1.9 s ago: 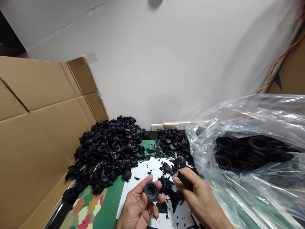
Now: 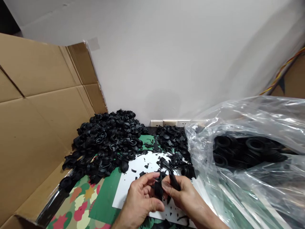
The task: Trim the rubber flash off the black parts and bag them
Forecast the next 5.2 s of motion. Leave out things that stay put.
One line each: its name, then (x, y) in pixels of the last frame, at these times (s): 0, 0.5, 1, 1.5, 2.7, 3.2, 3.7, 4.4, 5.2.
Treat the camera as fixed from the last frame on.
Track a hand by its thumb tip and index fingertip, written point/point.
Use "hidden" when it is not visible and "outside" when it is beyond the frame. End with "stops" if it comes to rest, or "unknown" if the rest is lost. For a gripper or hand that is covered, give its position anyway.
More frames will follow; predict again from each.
black ribbed rubber boot: (158, 188) (158, 187) (155, 186) (155, 185) (152, 188) (152, 190) (154, 190) (153, 186) (151, 189)
black-handled trimming tool: (173, 183) (175, 181) (176, 181) (175, 180) (182, 180) (180, 181) (183, 206) (185, 170) (181, 193)
left hand: (165, 208)/(160, 175) (163, 199)/(160, 177) (157, 191)/(155, 178) (156, 188)/(155, 179) (155, 190)/(156, 184) (154, 191)/(157, 186) (157, 196)/(161, 192) (154, 192)/(156, 183) (155, 192)/(156, 185)
right hand: (157, 181)/(164, 193) (159, 179)/(165, 190) (159, 180)/(167, 191) (159, 179)/(166, 190) (165, 181)/(163, 179) (164, 181)/(163, 180) (164, 187)/(158, 189) (170, 170)/(168, 174) (161, 193)/(158, 192)

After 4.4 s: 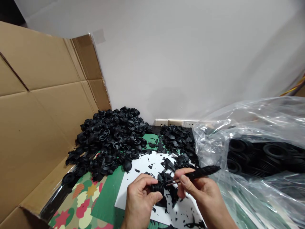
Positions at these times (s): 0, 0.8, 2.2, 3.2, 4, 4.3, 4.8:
black ribbed rubber boot: (157, 188) (156, 191) (157, 190) (159, 192) (164, 198) (158, 191) (158, 189)
black-handled trimming tool: (194, 174) (190, 200) (191, 185) (196, 205) (197, 214) (203, 172) (193, 174)
left hand: (159, 194)/(161, 185) (159, 194)/(161, 187) (159, 193)/(161, 187) (162, 193)/(163, 191) (165, 199)/(165, 195) (162, 195)/(162, 187) (160, 193)/(161, 187)
right hand: (177, 173)/(175, 176) (167, 197)/(164, 196) (173, 187)/(170, 185) (170, 196)/(167, 197) (178, 193)/(169, 190) (182, 171)/(181, 171) (179, 174)/(176, 178)

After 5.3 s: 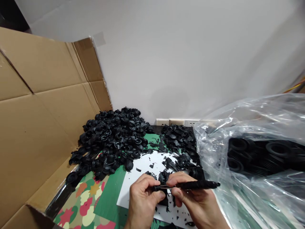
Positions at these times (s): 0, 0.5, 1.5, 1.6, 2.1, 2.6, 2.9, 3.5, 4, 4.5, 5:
black ribbed rubber boot: (160, 190) (159, 190) (160, 191) (159, 191) (159, 191) (158, 193) (157, 194) (160, 192) (159, 189) (158, 185) (155, 183)
black-handled trimming tool: (192, 185) (193, 197) (202, 173) (200, 173) (190, 177) (169, 198) (161, 204) (188, 172) (183, 175) (176, 183) (176, 183)
left hand: (162, 193)/(162, 188) (163, 191)/(161, 188) (163, 196)/(162, 188) (163, 196)/(162, 188) (161, 194)/(163, 189) (161, 192)/(165, 195) (157, 193)/(166, 196) (161, 196)/(163, 191) (162, 195)/(161, 187) (164, 190)/(159, 179) (153, 183)/(150, 180)
right hand: (173, 187)/(170, 187) (171, 193)/(167, 195) (180, 173)/(178, 173) (180, 173)/(179, 174) (173, 181)/(171, 182) (170, 191)/(166, 199) (171, 190)/(166, 202) (176, 174)/(177, 183) (171, 180)/(174, 191) (163, 191)/(164, 194) (162, 187)/(163, 192)

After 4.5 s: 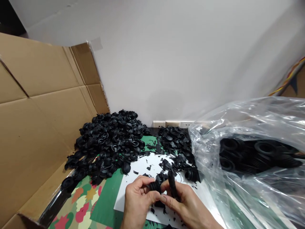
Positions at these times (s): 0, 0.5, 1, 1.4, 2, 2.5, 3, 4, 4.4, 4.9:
black-handled trimming tool: (173, 185) (173, 185) (178, 181) (180, 180) (179, 180) (179, 180) (178, 180) (179, 180) (177, 183) (181, 180)
left hand: (161, 192)/(157, 182) (151, 185)/(148, 182) (155, 187)/(153, 181) (158, 186)/(155, 177) (160, 185)/(155, 177) (158, 188)/(154, 178) (156, 189)/(154, 179) (158, 185)/(154, 178) (162, 192)/(155, 173) (159, 187)/(157, 179)
right hand: (160, 193)/(162, 197) (159, 189)/(161, 195) (163, 178)/(167, 191) (165, 177)/(170, 189) (165, 178)/(172, 190) (164, 178)/(169, 191) (163, 178)/(170, 191) (163, 182)/(162, 187) (162, 185)/(161, 192) (166, 179)/(170, 191)

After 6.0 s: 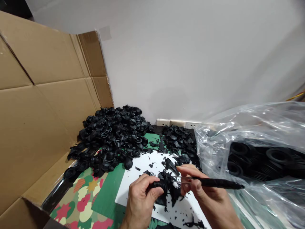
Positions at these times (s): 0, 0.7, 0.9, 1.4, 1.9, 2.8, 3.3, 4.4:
black ribbed rubber boot: (160, 186) (159, 187) (159, 189) (159, 189) (164, 191) (162, 192) (162, 194) (154, 175)
black-handled trimming tool: (212, 183) (195, 184) (197, 187) (201, 196) (208, 168) (197, 186) (202, 204) (202, 176)
left hand: (161, 186)/(163, 183) (162, 188)/(165, 185) (162, 188)/(165, 184) (162, 190)/(167, 189) (166, 193)/(166, 186) (163, 191)/(167, 189) (163, 192)/(168, 197) (154, 173)/(157, 171)
right hand: (192, 179)/(179, 169) (178, 183)/(174, 180) (177, 187)/(174, 186) (173, 195)/(170, 197) (187, 164)/(184, 165) (179, 189)/(176, 187) (172, 201)/(167, 203) (185, 174)/(179, 176)

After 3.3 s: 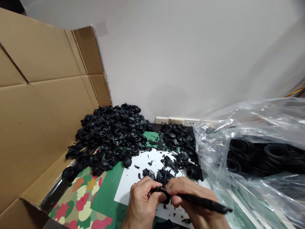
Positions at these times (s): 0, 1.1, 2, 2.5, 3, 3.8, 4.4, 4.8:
black ribbed rubber boot: (161, 192) (153, 174) hidden hidden hidden hidden hidden hidden
black-handled trimming tool: (200, 202) (200, 174) (194, 167) (191, 165) (230, 158) (187, 157) (179, 165) (165, 173)
black ribbed rubber boot: hidden hidden hidden hidden hidden (170, 162) (160, 167) (159, 170)
left hand: (161, 190)/(166, 195) (153, 172)/(156, 169) (256, 162)/(287, 147) (169, 150)/(175, 150) (137, 153)/(140, 152) (159, 156)/(163, 156) (172, 174)/(161, 175) (167, 168)/(159, 179)
right hand: (170, 199)/(166, 201) (184, 171)/(178, 174) unknown

